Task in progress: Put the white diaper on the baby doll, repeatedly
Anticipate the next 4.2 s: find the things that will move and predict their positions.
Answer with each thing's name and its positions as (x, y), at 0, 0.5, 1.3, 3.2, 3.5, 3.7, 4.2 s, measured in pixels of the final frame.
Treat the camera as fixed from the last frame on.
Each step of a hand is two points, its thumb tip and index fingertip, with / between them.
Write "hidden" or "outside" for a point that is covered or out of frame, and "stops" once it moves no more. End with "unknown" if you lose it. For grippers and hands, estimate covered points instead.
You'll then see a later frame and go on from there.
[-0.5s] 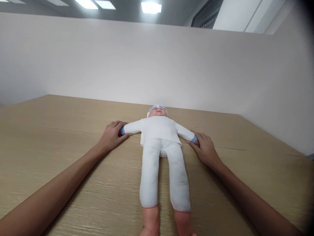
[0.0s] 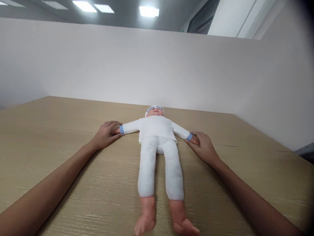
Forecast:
left hand: (123, 134)/(123, 125) (121, 133)/(121, 127) (113, 141)/(112, 134) unknown
right hand: (186, 139)/(189, 133) (189, 140)/(188, 131) (197, 155)/(196, 143) unknown

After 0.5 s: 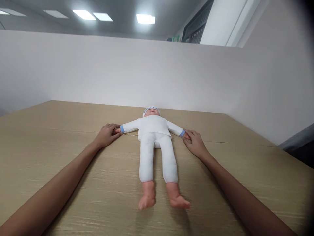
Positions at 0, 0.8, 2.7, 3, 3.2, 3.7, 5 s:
baby doll in white clothes: (155, 130) (154, 131) (154, 131) (154, 131) (154, 131) (154, 131) (150, 124)
white diaper: hidden hidden outside outside outside outside (150, 219)
left hand: (122, 132)/(121, 127) (114, 139)/(113, 133) outside unknown
right hand: (184, 137)/(183, 129) (189, 148)/(188, 138) unknown

